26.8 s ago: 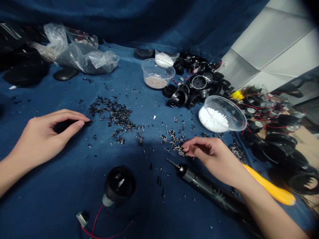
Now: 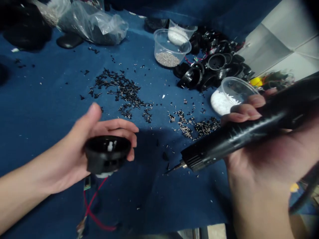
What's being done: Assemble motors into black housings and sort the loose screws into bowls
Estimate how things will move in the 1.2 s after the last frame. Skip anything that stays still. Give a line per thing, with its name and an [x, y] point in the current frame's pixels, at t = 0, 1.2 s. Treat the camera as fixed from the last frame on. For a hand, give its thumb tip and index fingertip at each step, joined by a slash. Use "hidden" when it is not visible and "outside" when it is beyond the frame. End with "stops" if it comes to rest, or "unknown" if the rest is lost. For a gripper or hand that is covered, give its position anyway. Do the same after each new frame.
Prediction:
black round housing with motor and red wires: [107, 155] [103, 166]
black electric screwdriver: [253, 126] [236, 137]
left hand: [101, 100]/[137, 131] [129, 158]/[136, 158]
right hand: outside/[284, 94] [302, 98]/[246, 103]

